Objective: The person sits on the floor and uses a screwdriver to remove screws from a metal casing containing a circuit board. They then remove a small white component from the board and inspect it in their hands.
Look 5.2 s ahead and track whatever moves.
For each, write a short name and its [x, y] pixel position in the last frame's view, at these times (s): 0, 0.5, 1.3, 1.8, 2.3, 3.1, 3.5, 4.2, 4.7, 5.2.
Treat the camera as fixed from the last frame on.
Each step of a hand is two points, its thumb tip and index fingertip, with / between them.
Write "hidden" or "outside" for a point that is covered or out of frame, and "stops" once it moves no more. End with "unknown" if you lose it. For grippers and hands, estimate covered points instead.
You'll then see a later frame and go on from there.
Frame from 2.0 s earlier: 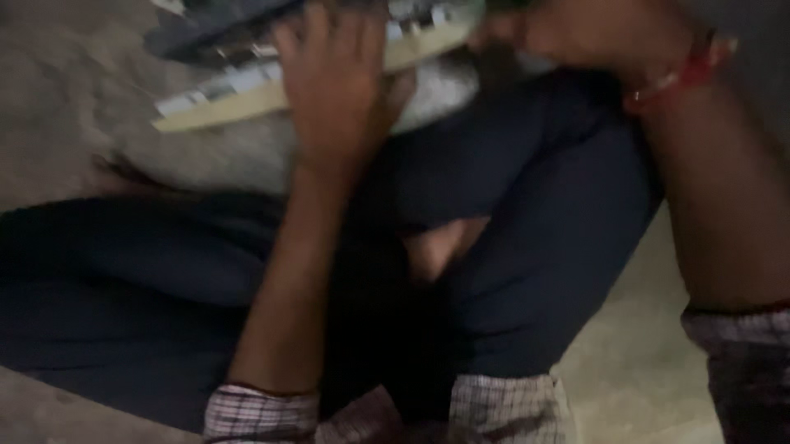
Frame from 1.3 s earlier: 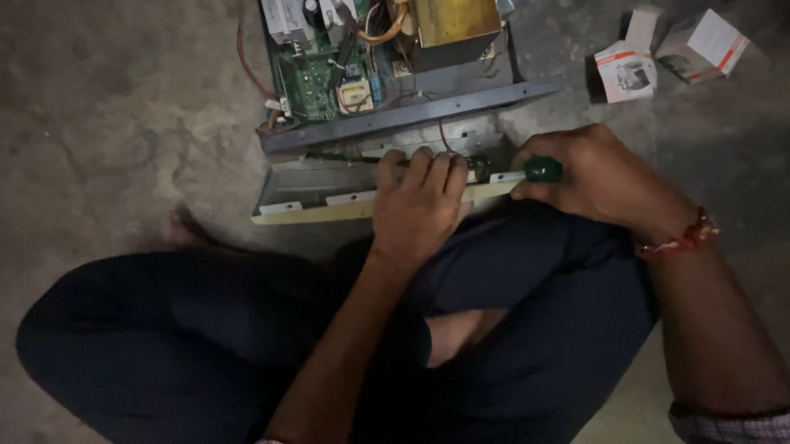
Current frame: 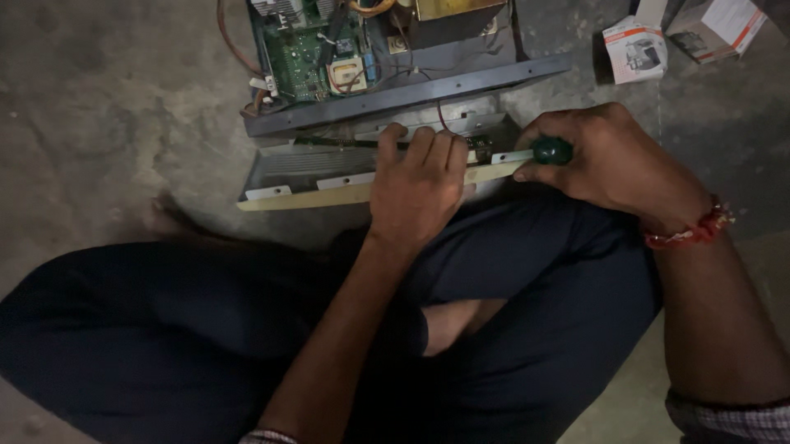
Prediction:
green-handled screwdriver: [549, 152] [551, 151] [552, 151] [553, 152] [548, 159] [668, 104] [579, 143] [560, 143] [560, 144] [535, 160]
grey plastic front panel: [378, 165] [380, 165] [379, 164] [380, 164] [384, 166] [392, 173] [381, 173] stops
small circuit board with white switch: [476, 148] [478, 148] [478, 147] [479, 147] [482, 150] [465, 168] [464, 164] [468, 160] stops
left hand: [459, 168]/[453, 149] [468, 184]/[455, 148] [469, 180]/[454, 151] [468, 180]/[455, 151] [468, 197]/[462, 147] [425, 205]/[427, 204] [451, 187]/[452, 162] [442, 172]/[450, 151] stops
right hand: [520, 179]/[523, 144] [522, 177]/[524, 144] [523, 177]/[525, 146] [522, 179]/[523, 146] [527, 186]/[523, 151] [606, 125]/[637, 52] [582, 129]/[641, 92] [561, 128]/[619, 107] [563, 135]/[621, 113] [532, 152]/[578, 125]

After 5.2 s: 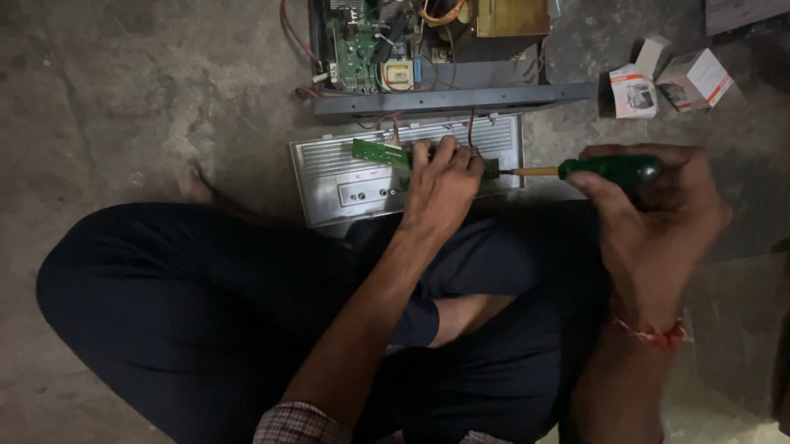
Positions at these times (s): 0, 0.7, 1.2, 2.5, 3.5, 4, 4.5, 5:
green-handled screwdriver: [583, 170] [580, 177] [591, 173] [580, 176] [591, 177] [594, 181] [658, 183] [589, 173]
left hand: [465, 174]/[471, 158] [465, 175]/[469, 162] [497, 180]/[512, 162] [517, 180]/[541, 170] [498, 179]/[518, 173] [478, 178]/[493, 168] [512, 160]/[519, 145] [478, 162]/[484, 152]
right hand: [582, 163]/[625, 147] [587, 184]/[598, 169] [588, 175]/[634, 139] [555, 185]/[564, 173] [556, 191]/[555, 168] [543, 185]/[552, 178] [597, 171]/[606, 169] [548, 174]/[562, 181]

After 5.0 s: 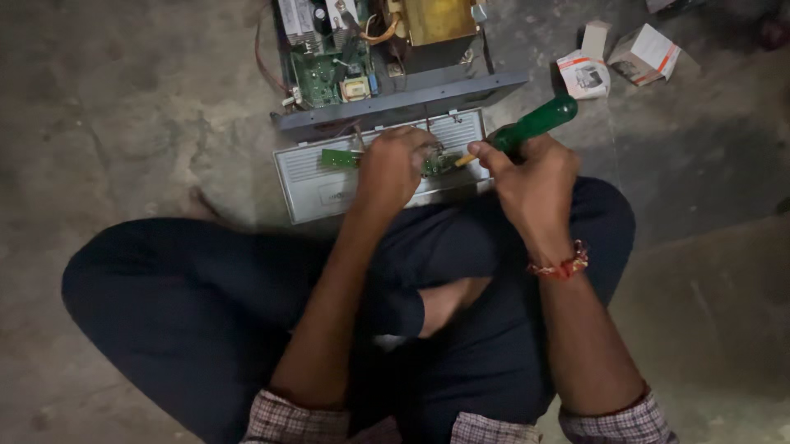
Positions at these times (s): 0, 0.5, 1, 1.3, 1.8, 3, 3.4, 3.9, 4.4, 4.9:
green-handled screwdriver: [513, 134] [498, 136] [478, 145] [480, 147] [476, 140] [478, 135] [476, 137] [488, 136] [483, 135] [550, 109]
left hand: [429, 151]/[433, 141] [422, 179]/[427, 158] [417, 179]/[427, 158] [416, 179]/[426, 157] [414, 176]/[424, 157] [437, 163]/[441, 148] [432, 166]/[440, 153] [420, 169]/[432, 158] [420, 171]/[431, 162] [423, 174]/[428, 172]
right hand: [479, 144]/[494, 147] [462, 145]/[480, 143] [450, 158]/[461, 150] [447, 160]/[450, 151] [450, 155]/[452, 150] [446, 162]/[450, 135] [451, 159]/[454, 127] [457, 161]/[457, 121] [457, 156]/[458, 133] [505, 130]/[512, 120]

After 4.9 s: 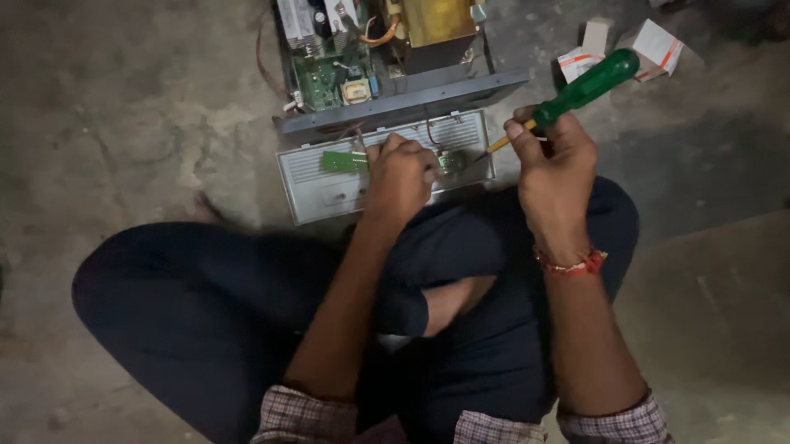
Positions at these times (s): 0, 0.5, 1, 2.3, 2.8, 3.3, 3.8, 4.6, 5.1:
green-handled screwdriver: [553, 109] [582, 108] [608, 109] [515, 125] [508, 155] [512, 139] stops
small circuit board with white switch: [449, 162] [446, 165] [447, 163] [437, 127] [453, 145] [464, 132] stops
left hand: [429, 176]/[434, 173] [448, 147]/[450, 137] [442, 178]/[439, 159] [420, 119]/[428, 122] [435, 146]/[444, 128] [451, 148]/[454, 112] [457, 154]/[460, 98] [459, 148]/[461, 104] [461, 148]/[463, 105]
right hand: [509, 130]/[516, 120] [533, 125]/[540, 115] [558, 121]/[564, 112] [520, 134]/[523, 126] [516, 146]/[515, 143] [461, 169]/[483, 102] [466, 149]/[469, 109] stops

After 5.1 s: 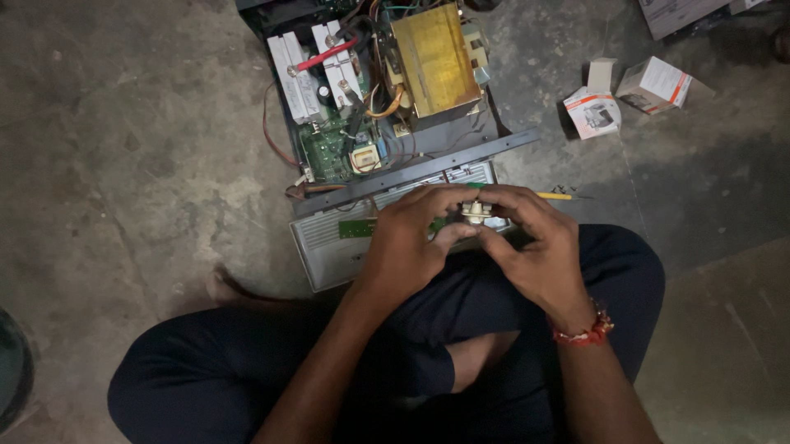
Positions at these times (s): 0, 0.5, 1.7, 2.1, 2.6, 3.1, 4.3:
left hand: [475, 230]/[474, 189] [476, 233]/[477, 183] [449, 215]/[456, 193] [446, 217]/[455, 195] [456, 219]/[460, 191] [458, 218]/[460, 194] [477, 228]/[467, 175]
right hand: [481, 227]/[481, 191] [480, 228]/[482, 188] [479, 223]/[494, 201] [476, 225]/[489, 208] [486, 223]/[493, 196] [486, 222]/[494, 197] [490, 213]/[496, 192]

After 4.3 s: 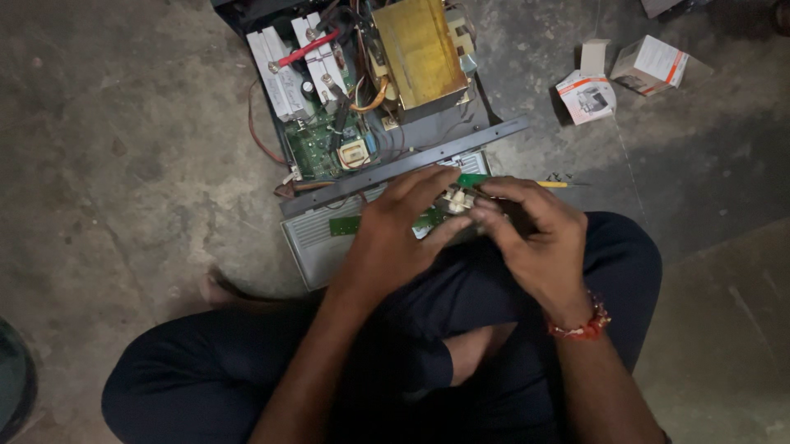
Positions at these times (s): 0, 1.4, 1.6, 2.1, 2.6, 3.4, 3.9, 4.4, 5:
small circuit board with white switch: [459, 200] [453, 184] [449, 187] [440, 170] [435, 170] [417, 180] [413, 178] [412, 178] [385, 160]
left hand: [468, 223]/[456, 168] [451, 189]/[438, 171] [450, 191]/[436, 173] [431, 174]/[429, 173] [427, 169]/[432, 174] [432, 171]/[422, 165] [432, 169]/[424, 168] [431, 170]/[423, 167] [393, 151]/[403, 153]
right hand: [482, 207]/[486, 184] [471, 194]/[477, 176] [470, 192]/[473, 186] [444, 201]/[451, 183] [452, 191]/[457, 172] [440, 201]/[444, 186] [434, 207]/[444, 195] [436, 205]/[444, 193] [457, 199]/[462, 190]

